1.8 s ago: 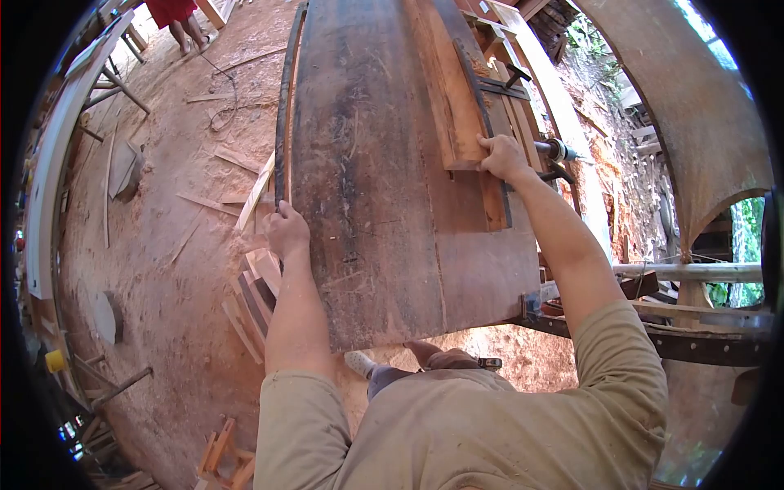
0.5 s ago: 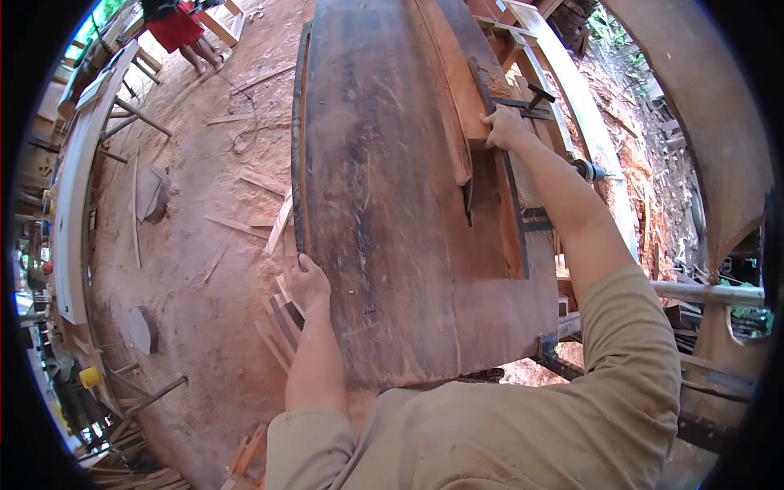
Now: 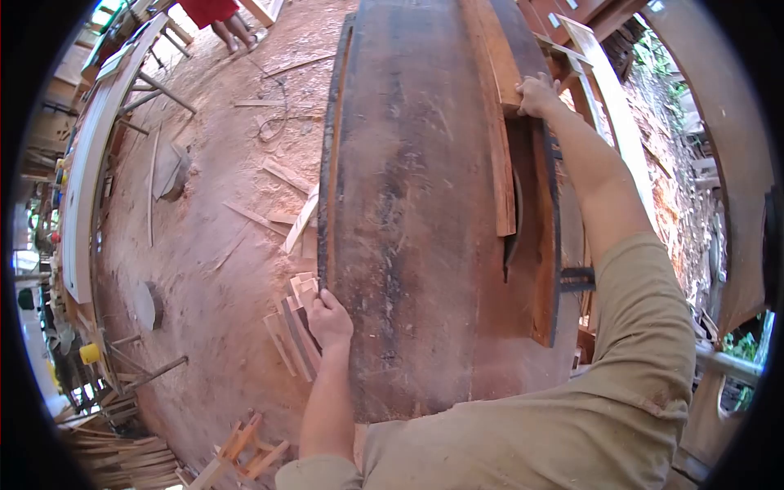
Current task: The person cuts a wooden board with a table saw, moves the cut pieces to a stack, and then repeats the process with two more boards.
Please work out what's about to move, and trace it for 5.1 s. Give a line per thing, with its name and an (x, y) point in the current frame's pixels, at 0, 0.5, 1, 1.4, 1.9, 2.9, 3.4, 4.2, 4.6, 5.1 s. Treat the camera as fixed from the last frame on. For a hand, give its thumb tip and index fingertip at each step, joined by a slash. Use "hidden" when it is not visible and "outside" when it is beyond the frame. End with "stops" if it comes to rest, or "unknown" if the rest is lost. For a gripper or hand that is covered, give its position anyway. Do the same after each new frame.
reddish-brown wooden board: (494, 44) (463, 20) (442, 33) (392, 122) (387, 128) (379, 216) (411, 418) (499, 483) outside (594, 445)
thin pale wooden strip: (492, 120) (381, 90) (294, 95) (294, 95) (294, 88) (248, 254) (313, 383) hidden hidden hidden
left hand: (324, 287)/(326, 296) (325, 292)/(329, 301) (335, 290)/(338, 289) (314, 256)/(324, 255) (344, 166)/(337, 162) (306, 316)/(298, 312) (360, 429)/(356, 425) outside outside (617, 464)/(623, 454)
right hand: (523, 112)/(517, 88) (406, 55)/(430, 54) (383, 97)/(399, 97) (346, 278)/(383, 260) (348, 274)/(374, 250) (370, 377)/(395, 356) outside/(462, 482) outside outside (608, 466)/(624, 463)

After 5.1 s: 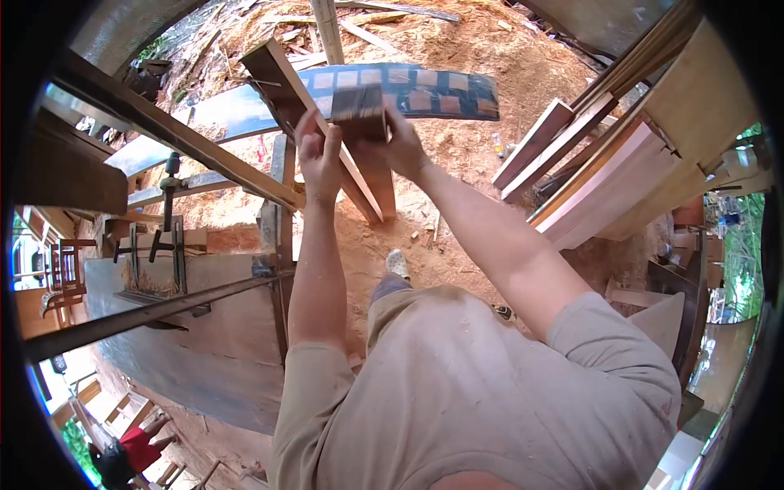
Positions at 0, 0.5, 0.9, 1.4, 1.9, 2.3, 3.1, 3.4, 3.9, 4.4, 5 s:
reddish-brown wooden board: (368, 149) (360, 133) (344, 143) stops
wide orange-brown wooden board: (594, 186) (594, 186) (594, 186) (608, 179) (621, 191) (605, 204) (591, 220) (505, 241) (499, 205) (512, 250) (428, 271)
left hand: (344, 126)/(335, 114) (344, 44)/(335, 44) (378, 213)/(375, 204) (408, 272)/(404, 282) (520, 232)/(508, 239) (621, 205)/(601, 188) (634, 319)/(642, 276) (592, 282)/(565, 275) (498, 170)/(490, 159) (542, 290)/(524, 278) (394, 342)/(401, 316)
right hand: (356, 140)/(369, 92) (472, 224)/(478, 212) (578, 297)/(575, 302) (647, 130)/(653, 130) (654, 153)/(658, 154) (660, 198)/(654, 187) (619, 201)/(585, 201) (547, 246)/(520, 243) (545, 254)/(555, 213) (547, 274)/(537, 260) (477, 364)/(452, 351)

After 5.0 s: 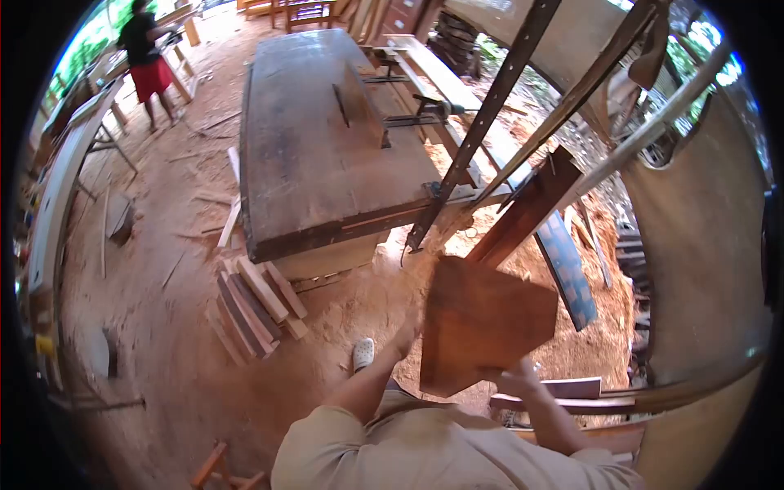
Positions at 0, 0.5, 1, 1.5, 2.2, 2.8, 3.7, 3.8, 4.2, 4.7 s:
wide orange-brown wooden board: (475, 325) (331, 293) (355, 315) (429, 325) (415, 299) (404, 279) (397, 267) (396, 265) (392, 249) (389, 226)
right hand: (476, 372)/(478, 344) (501, 352)/(497, 357) (576, 417)/(561, 418) (560, 458)/(548, 452) (511, 446)/(498, 441) (500, 435)/(490, 430) (489, 429)/(481, 424) (489, 427)/(482, 421) (488, 417)/(477, 412) (490, 403)/(481, 398)

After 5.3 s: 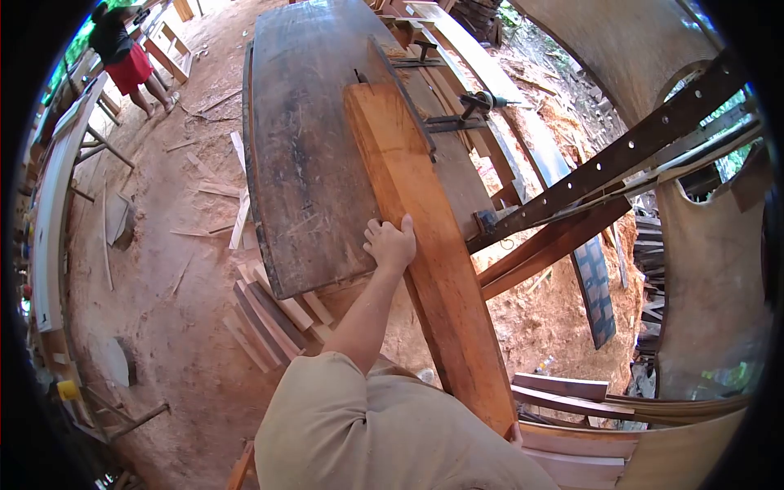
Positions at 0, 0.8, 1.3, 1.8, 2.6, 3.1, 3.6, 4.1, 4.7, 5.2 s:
wide orange-brown wooden board: (429, 239) (420, 218) (420, 211) (414, 197) (406, 174) (399, 161) (398, 156) (390, 138) (388, 141) (385, 130)
left hand: (407, 215)/(389, 228) (397, 188)/(381, 202) (389, 169)/(369, 182) (380, 153)/(363, 165) (367, 130)/(358, 144) (363, 116)/(355, 130) (358, 105)/(349, 120) (352, 91)/(344, 105) (380, 164)/(369, 161) (384, 168)/(375, 179)

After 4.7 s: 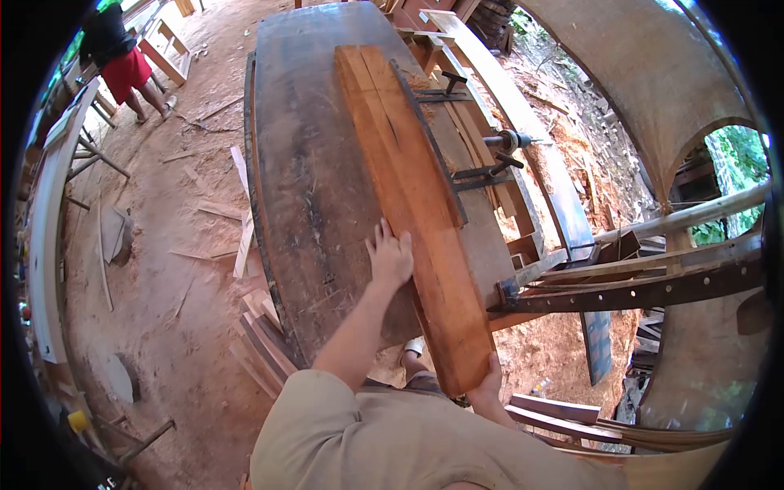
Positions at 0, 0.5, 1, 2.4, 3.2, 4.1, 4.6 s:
wide orange-brown wooden board: (414, 202) (410, 190) (407, 171) (414, 176) (402, 150) (393, 126) (388, 113)
left hand: (406, 232)/(392, 222) (411, 240)/(398, 244) (400, 210)/(389, 215) (422, 295)/(411, 276) (413, 273)/(415, 268) (403, 235)/(398, 223) (396, 214)/(391, 203)
right hand: (495, 351)/(479, 342) (493, 344)/(477, 336) (486, 316)/(471, 310) (484, 314)/(487, 285) (476, 289)/(473, 261) (465, 255)/(460, 230) (458, 233)/(451, 208)

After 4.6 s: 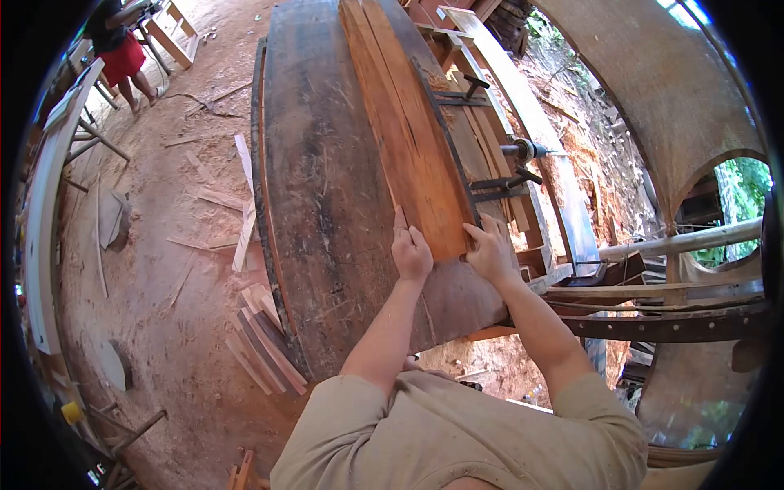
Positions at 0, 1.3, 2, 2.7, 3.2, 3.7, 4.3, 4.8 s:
wide orange-brown wooden board: (410, 116) (399, 88) (400, 81) (384, 41) (376, 23) (364, 5) (333, 24) (328, 189)
narrow orange-brown wooden offcut: hidden hidden hidden (367, 60) (346, 39) (335, 29) (298, 172) (292, 184)
left hand: (412, 224)/(406, 211) (399, 170)/(401, 171) (391, 142)/(390, 144) (380, 115)/(375, 115) (340, 69)/(333, 74) (344, 92)/(325, 85) (341, 316)/(316, 305) (345, 315)/(318, 297)
right hand: (473, 248)/(468, 222) (455, 199)/(451, 171) (446, 173)/(442, 147) (429, 105)/(420, 90) (385, 71)/(402, 58) (367, 34)/(384, 32) (318, 73)/(356, 63) (344, 316)/(375, 286)

